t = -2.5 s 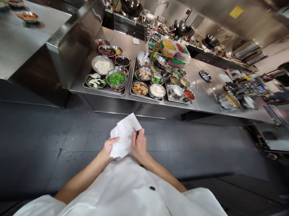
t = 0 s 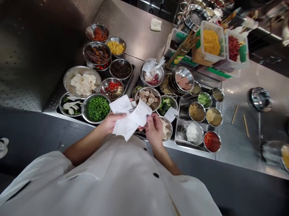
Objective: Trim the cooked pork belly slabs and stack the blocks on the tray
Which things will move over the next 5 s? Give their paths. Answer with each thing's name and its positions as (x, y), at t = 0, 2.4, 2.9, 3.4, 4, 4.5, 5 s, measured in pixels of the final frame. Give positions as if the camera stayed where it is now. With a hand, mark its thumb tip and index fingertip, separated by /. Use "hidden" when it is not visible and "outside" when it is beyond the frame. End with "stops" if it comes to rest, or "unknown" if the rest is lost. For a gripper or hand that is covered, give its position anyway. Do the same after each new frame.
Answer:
stack of white order tickets with clips: (124, 117) (52, 116) (74, 110) (83, 111) (84, 110) (88, 108) (76, 115)
white order ticket with clip: (142, 113) (138, 123) (128, 102) (132, 102) (131, 102) (133, 100) (133, 100)
left hand: (127, 116)/(131, 102) (55, 117)/(54, 107) (72, 110)/(82, 100) (81, 111)/(89, 105) (83, 110)/(93, 103) (82, 108)/(93, 103) (75, 106)/(97, 101)
right hand: (149, 116)/(147, 119) (144, 119)/(144, 120) (127, 108)/(129, 108) (134, 105)/(136, 107) (134, 106)/(136, 107) (133, 102)/(133, 104) (92, 106)/(98, 106)

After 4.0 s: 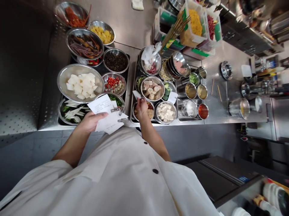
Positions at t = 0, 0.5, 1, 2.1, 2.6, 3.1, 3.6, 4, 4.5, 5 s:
stack of white order tickets with clips: (107, 114) (113, 111) (117, 120) (138, 109) (148, 107) (157, 106) (157, 105) (142, 99) (136, 102) (150, 104)
white order ticket with clip: hidden hidden (124, 106) hidden (181, 70) stops
white order ticket with clip: hidden hidden hidden hidden hidden hidden (163, 105) (161, 106) (190, 109) (175, 114)
left hand: (109, 114)/(109, 105) (111, 112)/(113, 104) (120, 111)/(129, 101) (143, 108)/(134, 93) (153, 105)/(141, 90) (160, 105)/(157, 85) (161, 97)/(155, 82) (143, 94)/(144, 86) (136, 96)/(136, 91) (152, 100)/(151, 94)
right hand: (141, 98)/(143, 99) (141, 95)/(142, 96) (133, 106)/(136, 106) unknown

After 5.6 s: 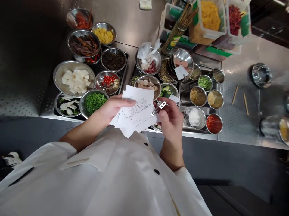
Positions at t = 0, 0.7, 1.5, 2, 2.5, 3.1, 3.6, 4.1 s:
stack of white order tickets with clips: (130, 113) (110, 100) (110, 102) (105, 102) (102, 99) (109, 107) (111, 101) hidden
white order ticket with clip: (141, 111) (159, 101) (157, 71) (160, 71) (154, 68) stops
white order ticket with clip: hidden hidden hidden hidden (105, 90) (131, 97) (146, 48) (143, 32)
left hand: (135, 104)/(146, 94) (111, 94)/(119, 88) (112, 96)/(119, 87) (106, 96)/(114, 88) (99, 88)/(115, 78) (112, 103)/(120, 93) (113, 95)/(117, 96) (144, 68)/(139, 68)
right hand: (158, 111)/(157, 102) (165, 103)/(168, 105) (162, 70)/(163, 69) (161, 67)/(160, 68) (153, 69)/(154, 71) (141, 97)/(146, 99) (156, 52)/(164, 48) (148, 27)/(155, 27)

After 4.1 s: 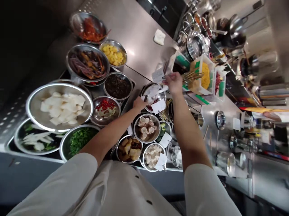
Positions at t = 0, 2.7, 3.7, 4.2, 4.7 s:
stack of white order tickets with clips: hidden (143, 95) outside (119, 171) (119, 161)
white order ticket with clip: hidden hidden (167, 206) (164, 152) (154, 164)
left hand: (149, 104)/(143, 101) (146, 99)/(145, 100) (161, 207)/(164, 178) (124, 164)/(130, 157) (126, 157)/(128, 152)

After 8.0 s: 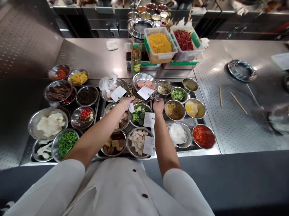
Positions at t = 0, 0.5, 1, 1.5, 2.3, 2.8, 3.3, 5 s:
stack of white order tickets with clips: (131, 107) (119, 134) (95, 145) (83, 147) (103, 164) (115, 159) (116, 161) hidden
white order ticket with clip: hidden (111, 146) (119, 128) (126, 126) (121, 127) stops
left hand: (136, 98)/(134, 98) (107, 135)/(115, 131) (59, 149)/(81, 142) (67, 145)/(81, 138) unknown
right hand: (154, 100)/(153, 99) (127, 142)/(132, 132) (126, 134)/(130, 134) (131, 129)/(133, 130) (106, 168)/(111, 162) (118, 158)/(120, 164) (119, 156)/(120, 163) unknown

